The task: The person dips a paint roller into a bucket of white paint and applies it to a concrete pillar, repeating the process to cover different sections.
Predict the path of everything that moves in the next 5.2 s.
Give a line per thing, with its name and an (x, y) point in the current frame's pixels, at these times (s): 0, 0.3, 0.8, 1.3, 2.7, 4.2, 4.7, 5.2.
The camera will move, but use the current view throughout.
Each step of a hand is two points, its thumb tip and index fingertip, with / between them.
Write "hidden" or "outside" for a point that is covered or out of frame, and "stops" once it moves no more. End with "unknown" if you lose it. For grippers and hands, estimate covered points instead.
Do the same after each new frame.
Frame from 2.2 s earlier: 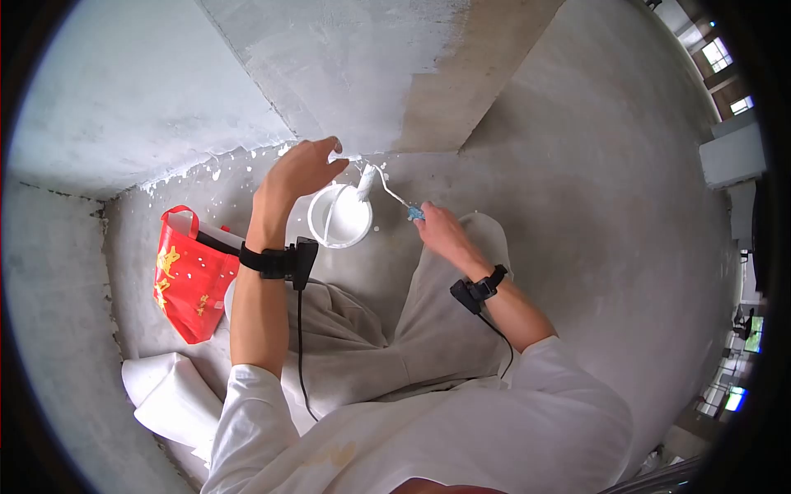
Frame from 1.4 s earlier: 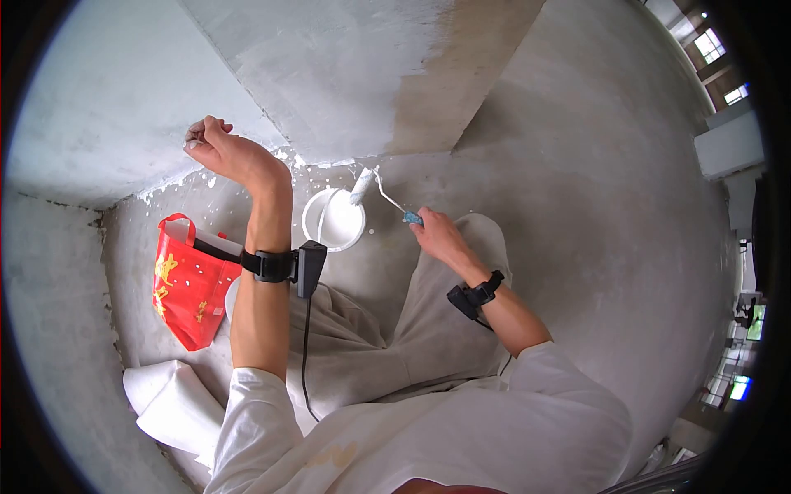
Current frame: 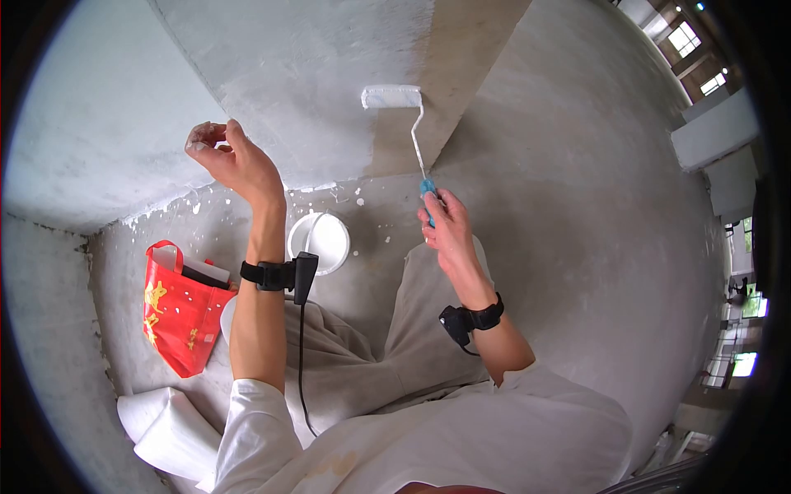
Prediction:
small paint roller with blue handle: (414, 130) (408, 147) (404, 156) (416, 105) (394, 118) (383, 153) stops
left hand: (231, 122)/(216, 125) (237, 120)/(222, 121) (237, 120)/(221, 122) (229, 125)/(215, 125) (253, 134)/(238, 128) (255, 121)/(247, 115) (264, 118)/(237, 105) (262, 128)/(262, 130)
right hand: (427, 196)/(425, 201) (421, 201)/(421, 207) (413, 206)/(412, 213) (430, 180)/(427, 187) (426, 168)/(421, 178) (398, 172)/(397, 179) (397, 163)/(397, 171) (401, 169)/(401, 175)

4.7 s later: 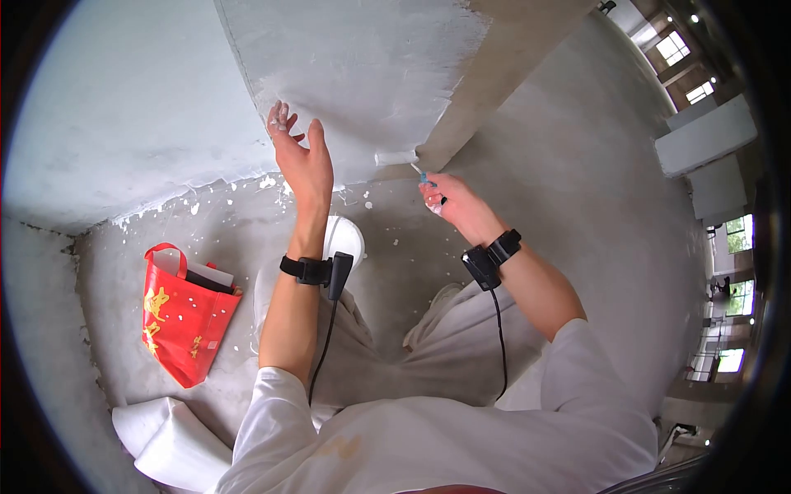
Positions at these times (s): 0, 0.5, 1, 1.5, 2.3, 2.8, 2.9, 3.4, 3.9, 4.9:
small paint roller with blue handle: (413, 165) (419, 166) (433, 155) (420, 168) (400, 182) (396, 187) (398, 187) (413, 173) (435, 151) (421, 160)
left hand: (314, 122)/(281, 103) (311, 131)/(308, 134) (295, 134)/(296, 162) (282, 136)/(286, 165) (269, 145)/(275, 168) (269, 141)/(275, 168) (271, 141)/(275, 167) (301, 136)/(303, 163) (309, 133)/(312, 156) (300, 136)/(311, 161)
right hand: (427, 173)/(426, 180) (432, 179)/(431, 185) (452, 182)/(444, 191) (434, 183)/(432, 189) (409, 191)/(409, 195) (403, 194)/(403, 198) (406, 194)/(405, 198) (425, 188)/(423, 196) (457, 182)/(449, 191) (442, 181)/(437, 189)

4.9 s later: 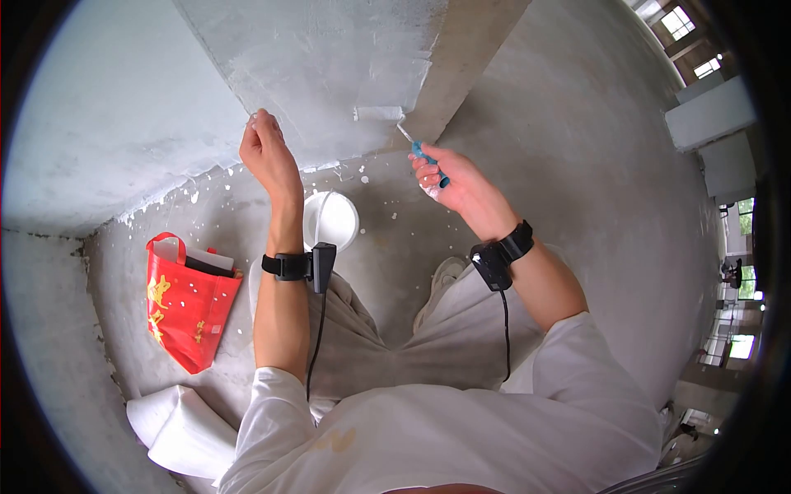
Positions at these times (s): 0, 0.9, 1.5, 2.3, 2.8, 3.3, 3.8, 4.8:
small paint roller with blue handle: (399, 126) (436, 90) (420, 127) (453, 93) (455, 89) (457, 90) (445, 111) (463, 71)
left hand: (261, 112)/(275, 136) (280, 105)/(303, 124) (264, 112)/(287, 128) (289, 106)/(304, 128) (286, 108)/(305, 128) (300, 102)/(321, 124) (294, 108)/(321, 103) (275, 109)/(310, 115)
right hand: (423, 146)/(418, 156) (477, 139)/(459, 145) (443, 144)/(437, 152) (490, 136)/(476, 144) (496, 133)/(475, 137) (497, 134)/(482, 140) (475, 143)/(463, 151) (502, 130)/(485, 138)

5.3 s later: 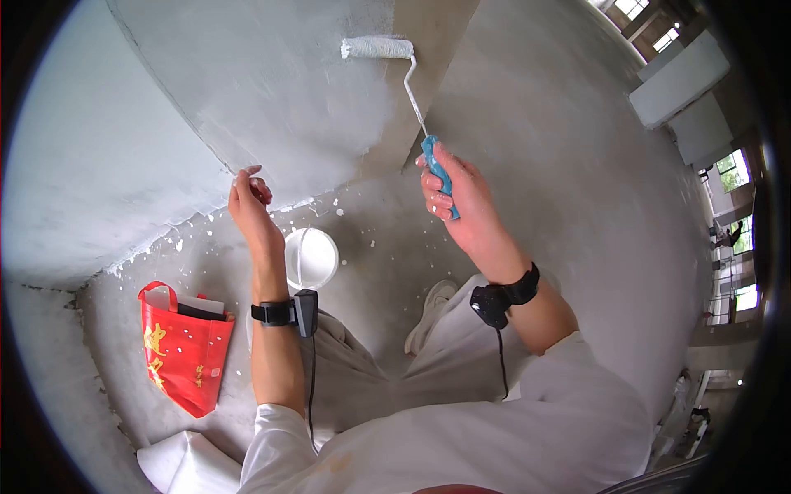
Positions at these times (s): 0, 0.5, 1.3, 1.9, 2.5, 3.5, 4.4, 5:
small paint roller with blue handle: (407, 84) (450, 68) (415, 81) (407, 110) (399, 103) outside (430, 4) outside
right hand: (442, 145)/(426, 165) (481, 137)/(463, 161) (454, 142)/(441, 160) (443, 159)/(433, 177) (430, 162)/(423, 182) (472, 57)/(454, 87) (457, 85)/(450, 119) outside/(425, 19)

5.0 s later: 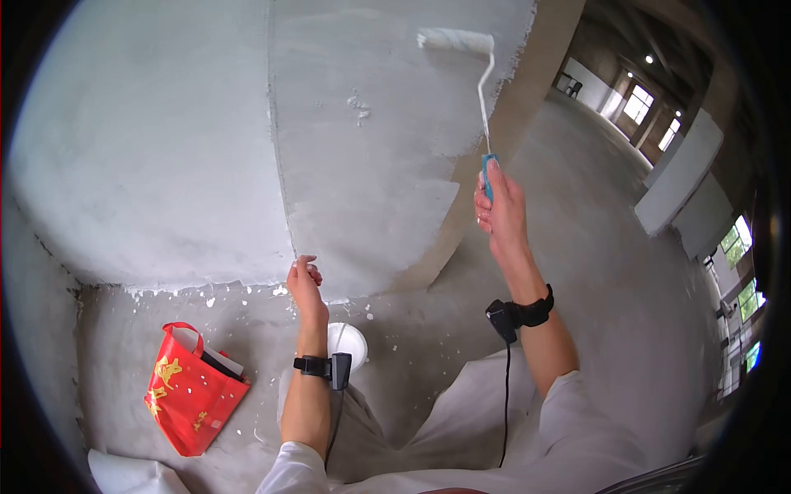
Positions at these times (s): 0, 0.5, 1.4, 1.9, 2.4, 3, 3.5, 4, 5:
small paint roller with blue handle: (481, 89) (373, 25) (433, 35) (498, 119) (490, 196) (488, 163) (436, 257) (373, 338) (363, 347)
left hand: (303, 257)/(314, 260) (303, 259)/(315, 262) (309, 257)/(318, 260) (308, 255)/(319, 258) (313, 256)/(323, 258) (308, 258)/(318, 259) (308, 259)/(316, 260) (283, 265)/(295, 264) (284, 264)/(294, 262)
right hand: (490, 161)/(484, 190) (448, 80)/(467, 108) (489, 100)/(500, 126) (529, 176)/(533, 196) (501, 243)/(499, 265) (496, 221)/(492, 245) (459, 293)/(463, 311) (410, 339)/(412, 339) (390, 353)/(390, 354)

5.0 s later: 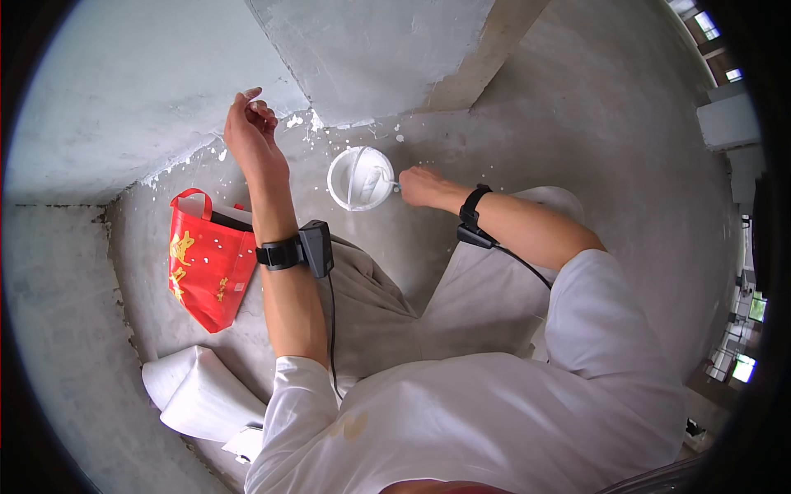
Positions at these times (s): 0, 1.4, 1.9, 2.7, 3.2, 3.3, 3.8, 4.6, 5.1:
small paint roller with blue handle: (381, 182) (390, 175) (403, 155) (443, 77) outside hidden hidden hidden (702, 40)
right hand: (414, 190)/(415, 191) (425, 177)/(426, 176) (438, 157)/(446, 156) (511, 122)/(516, 131) (675, 76)/(668, 89) (700, 54)/(692, 62) unknown

